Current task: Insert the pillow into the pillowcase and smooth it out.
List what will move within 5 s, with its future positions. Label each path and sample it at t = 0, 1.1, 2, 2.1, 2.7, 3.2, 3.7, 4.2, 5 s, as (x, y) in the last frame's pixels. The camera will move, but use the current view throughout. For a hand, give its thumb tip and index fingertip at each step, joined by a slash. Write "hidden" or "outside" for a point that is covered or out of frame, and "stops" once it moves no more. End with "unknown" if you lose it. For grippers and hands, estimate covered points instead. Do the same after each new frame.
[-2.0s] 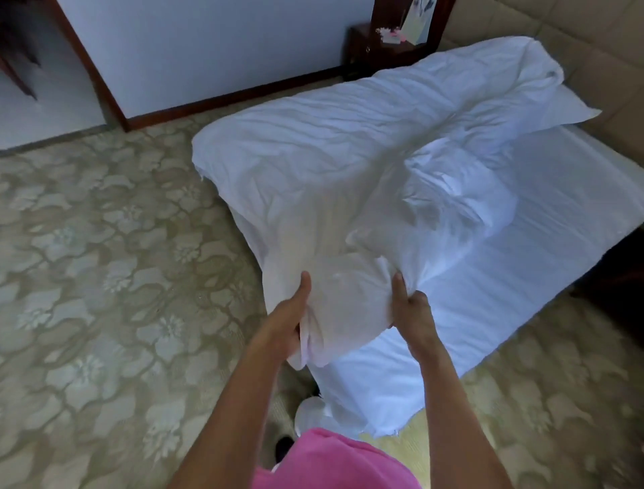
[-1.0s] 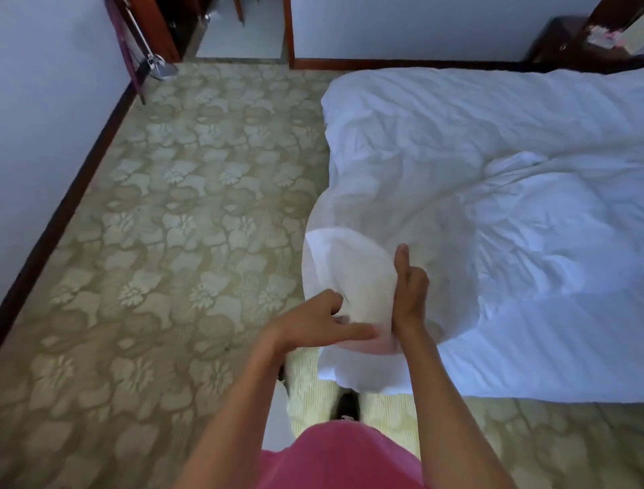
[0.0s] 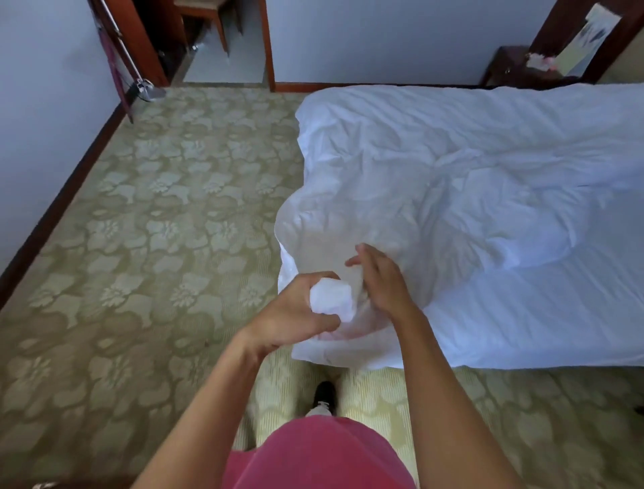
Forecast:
white duvet: (453, 181) (442, 233) (415, 260) (403, 254) (429, 200) stops
left hand: (336, 322)/(341, 305) (300, 389)/(311, 402) (283, 461)/(290, 436) (272, 431)/(282, 414) (335, 406)/(341, 413) (462, 360)/(469, 369) (531, 308)/(535, 317) (561, 232)/(565, 237) (477, 228)/(462, 226)
right hand: (363, 247)/(348, 263) (355, 400)/(370, 370) (407, 459)/(410, 437) (399, 435)/(404, 416) (429, 409)/(434, 407) (555, 374)/(572, 376) (598, 313)/(613, 317) (615, 240)/(631, 238) (507, 222)/(493, 218)

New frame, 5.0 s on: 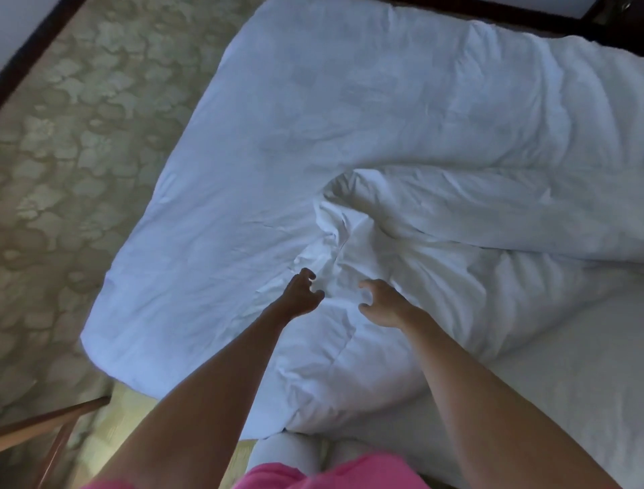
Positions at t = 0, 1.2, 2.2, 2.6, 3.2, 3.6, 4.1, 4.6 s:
white duvet: (352, 192) (382, 208) (513, 265) (572, 294) outside (633, 277) outside outside
left hand: (319, 294)/(312, 280) (410, 287)/(381, 293) outside outside outside outside outside outside
right hand: (361, 303)/(359, 283) (388, 376)/(396, 373) outside outside outside outside outside outside

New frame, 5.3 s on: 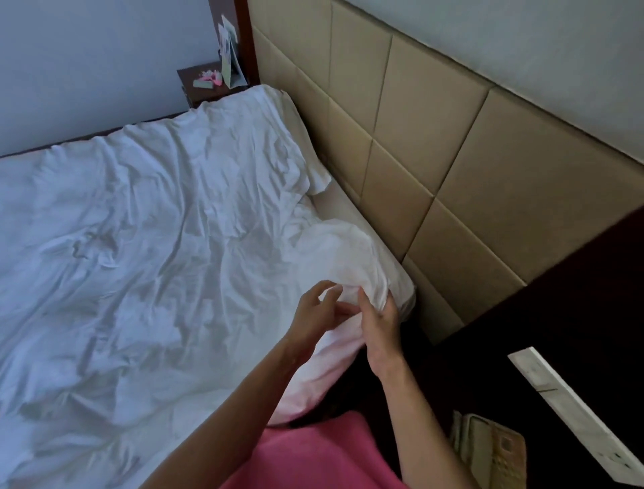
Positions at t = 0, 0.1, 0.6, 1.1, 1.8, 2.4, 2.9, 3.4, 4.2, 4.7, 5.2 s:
white duvet: (151, 262) (158, 260) (126, 252) (108, 245) (194, 272) (162, 302) (197, 287) (172, 276) (135, 277) (117, 236) (161, 168)
left hand: (340, 285)/(346, 296) (330, 269)/(331, 287) (329, 276)/(333, 288) (269, 259)/(263, 257) (466, 292)/(465, 305) (390, 305)/(389, 299) (455, 323)/(454, 341) (388, 310)/(377, 295) (293, 327)/(295, 325) (209, 197)/(217, 195) (220, 144)/(228, 144)
right hand: (359, 289)/(360, 280) (355, 287)/(360, 274) (316, 259)/(316, 279) (276, 274)/(279, 254) (466, 314)/(475, 305) (436, 293)/(411, 291) unknown

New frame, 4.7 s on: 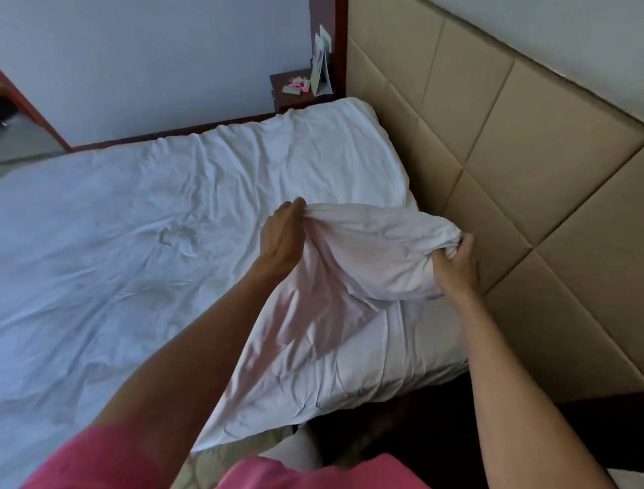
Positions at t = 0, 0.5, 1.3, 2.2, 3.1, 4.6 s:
white duvet: (201, 252) (248, 180) (296, 160) (281, 210) (134, 292) (25, 247)
left hand: (289, 223)/(297, 223) (305, 163)/(313, 164) (313, 162)/(320, 159) (319, 236)/(320, 224) (161, 374)/(153, 364) outside
right hand: (437, 246)/(447, 239) (423, 171)/(420, 161) (397, 152)/(398, 157) (365, 214)/(379, 204) (168, 327)/(174, 332) (96, 224)/(98, 224)

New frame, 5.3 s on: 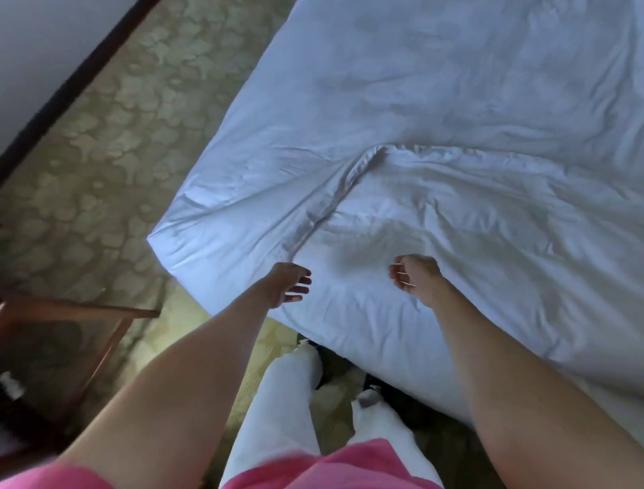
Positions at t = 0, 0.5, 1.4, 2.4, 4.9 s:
white duvet: (443, 166) (341, 188) (262, 86) outside outside
left hand: (306, 275)/(312, 278) (223, 304)/(230, 309) (123, 121)/(166, 175) (49, 5)/outside outside
right hand: (405, 267)/(394, 262) (248, 280)/(269, 275) (168, 80)/(146, 74) (84, 96)/(79, 79) (109, 29)/(134, 44)

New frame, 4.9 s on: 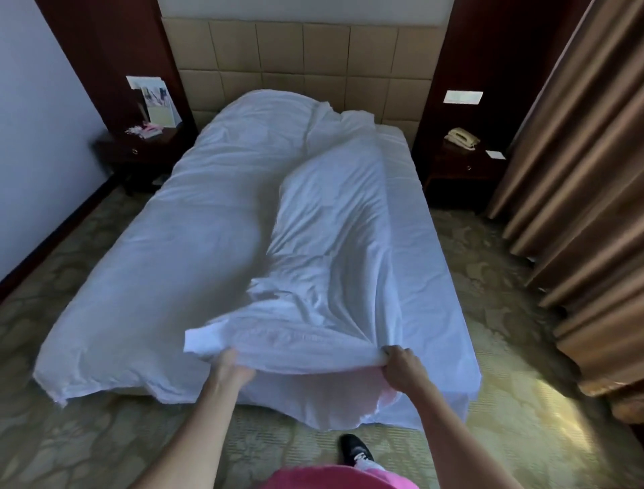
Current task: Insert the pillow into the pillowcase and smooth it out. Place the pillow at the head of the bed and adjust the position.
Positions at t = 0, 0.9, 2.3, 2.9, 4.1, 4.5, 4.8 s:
white duvet: (267, 237) (244, 245) (278, 226) stops
left hand: (238, 343)/(248, 334) (231, 306)/(237, 299) (127, 409)/(134, 413) outside outside outside (17, 158)/(18, 163)
right hand: (391, 364)/(383, 351) (392, 371)/(380, 355) (216, 369)/(219, 376) (71, 328)/(75, 338) outside outside (52, 173)/(53, 179)

